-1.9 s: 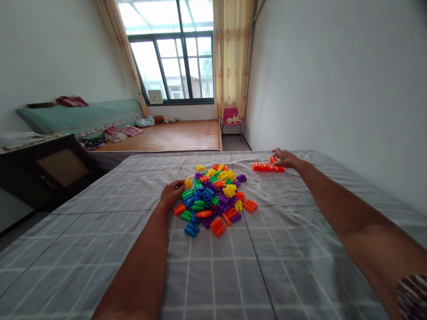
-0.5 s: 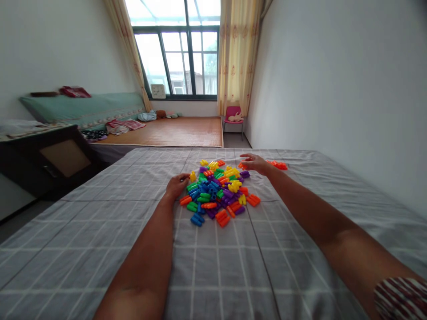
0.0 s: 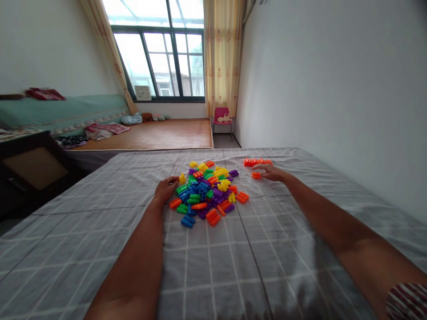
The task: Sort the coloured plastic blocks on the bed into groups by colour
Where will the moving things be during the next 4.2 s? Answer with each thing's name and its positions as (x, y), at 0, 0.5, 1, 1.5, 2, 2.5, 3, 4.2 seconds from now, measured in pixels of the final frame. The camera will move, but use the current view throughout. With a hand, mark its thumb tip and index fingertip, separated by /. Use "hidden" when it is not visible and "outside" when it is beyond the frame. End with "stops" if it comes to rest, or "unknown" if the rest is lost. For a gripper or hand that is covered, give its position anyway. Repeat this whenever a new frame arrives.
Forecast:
orange plastic block: (256, 175) (274, 155) (268, 158) (269, 160) stops
yellow plastic block: (224, 172) (224, 172) (224, 172) (224, 172) (224, 172) (230, 177) (256, 178) (256, 178)
left hand: (178, 182)/(181, 179) (178, 182)/(180, 180) (178, 182)/(180, 180) (178, 182)/(180, 180) (178, 183)/(181, 180) (177, 183)/(182, 180) (165, 186)/(169, 181) (168, 189)/(172, 185)
right hand: (259, 175)/(253, 171) (274, 160)/(272, 154) (270, 162)/(264, 157) (258, 155)/(253, 151) (216, 171)/(217, 171) (231, 175)/(230, 173) (265, 174)/(265, 175) unknown

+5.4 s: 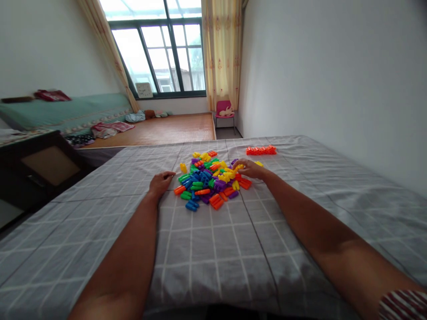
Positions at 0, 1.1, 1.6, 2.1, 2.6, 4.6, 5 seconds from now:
yellow plastic block: (239, 167) hidden (262, 162) (264, 162) (264, 160) (260, 164) (260, 164)
orange plastic block: (245, 183) (245, 183) (245, 183) (245, 183) (245, 183) (255, 156) (254, 157)
right hand: (239, 173)/(234, 171) (259, 167)/(256, 155) (257, 169)/(253, 157) (260, 167)/(260, 158) (259, 165)/(261, 158) (255, 155)/(260, 158) (254, 162)/(259, 161)

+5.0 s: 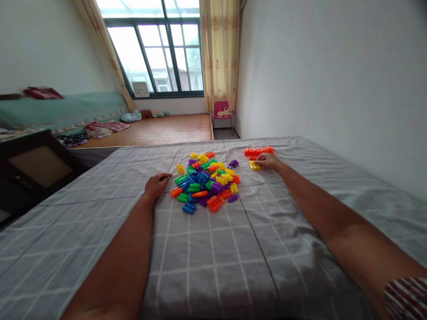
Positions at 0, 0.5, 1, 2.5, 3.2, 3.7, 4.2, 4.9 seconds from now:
orange plastic block: (236, 180) (236, 180) (236, 180) (273, 144) (256, 147) hidden hidden hidden
orange plastic block: (213, 169) (213, 169) (213, 169) (213, 169) (213, 169) (213, 169) (236, 169) (273, 169)
right hand: (252, 163)/(257, 162) (255, 166)/(259, 162) (255, 172)/(253, 163) (272, 147)/(276, 147) (252, 148)/(258, 148) (240, 155)/(240, 155) unknown

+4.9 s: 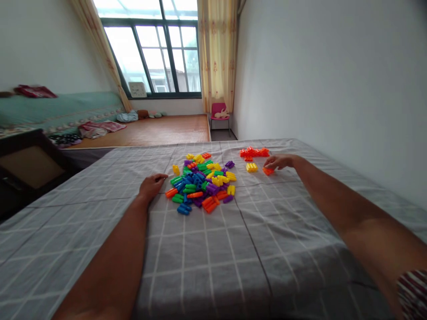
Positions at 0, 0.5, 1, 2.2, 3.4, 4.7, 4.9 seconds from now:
orange plastic block: (268, 171) (264, 152) (262, 150) hidden hidden hidden hidden
orange plastic block: (209, 204) (209, 204) (209, 204) (257, 140) hidden hidden hidden
orange plastic block: (206, 156) (206, 156) (206, 156) (206, 156) (206, 156) (248, 159) (256, 159)
right hand: (265, 167)/(265, 167) (264, 158)/(264, 153) (256, 153)/(258, 149) (251, 146)/(253, 139) (220, 156)/(218, 152) unknown

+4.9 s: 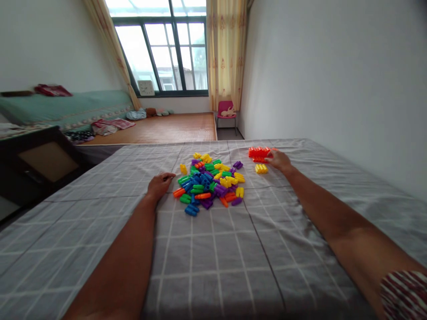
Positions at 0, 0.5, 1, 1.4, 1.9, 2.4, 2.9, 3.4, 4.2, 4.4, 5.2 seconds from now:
orange plastic block: (230, 196) (230, 196) (232, 191) (273, 153) (274, 160) (272, 162) (272, 162) hidden hidden hidden hidden
orange plastic block: (203, 196) (203, 196) (203, 196) (203, 196) (203, 196) (203, 196) (206, 188) (263, 156) hidden hidden hidden
orange plastic block: (179, 193) (179, 193) (179, 193) (179, 193) (179, 193) (179, 193) (179, 193) (179, 193) (179, 193) (176, 191) (253, 162)
right hand: (261, 157)/(264, 158) (226, 186)/(219, 184) (233, 195)/(231, 193) (273, 154)/(272, 152) (276, 164)/(274, 161) (227, 173)/(225, 172) (209, 186)/(207, 185) (261, 153)/(264, 155) (180, 197)/(178, 192) (175, 192)/(177, 192) unknown

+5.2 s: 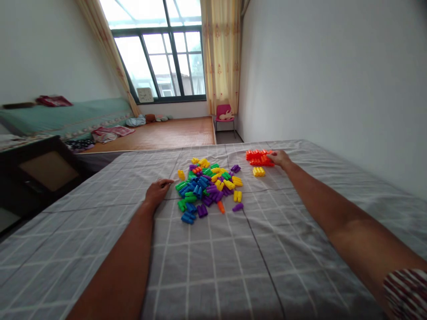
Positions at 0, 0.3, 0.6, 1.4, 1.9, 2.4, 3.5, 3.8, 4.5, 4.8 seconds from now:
orange plastic block: (251, 166) (271, 157) (271, 159) hidden hidden hidden hidden hidden hidden hidden
orange plastic block: (197, 171) (197, 171) (197, 171) (207, 161) (274, 157) (268, 157) hidden hidden hidden hidden
yellow plastic block: (238, 181) (238, 181) (238, 181) (238, 181) (238, 181) (238, 181) (270, 172) stops
yellow plastic block: (229, 185) (229, 185) (229, 185) (229, 185) (229, 185) (229, 185) (229, 185) (229, 185) (268, 156) (280, 169)

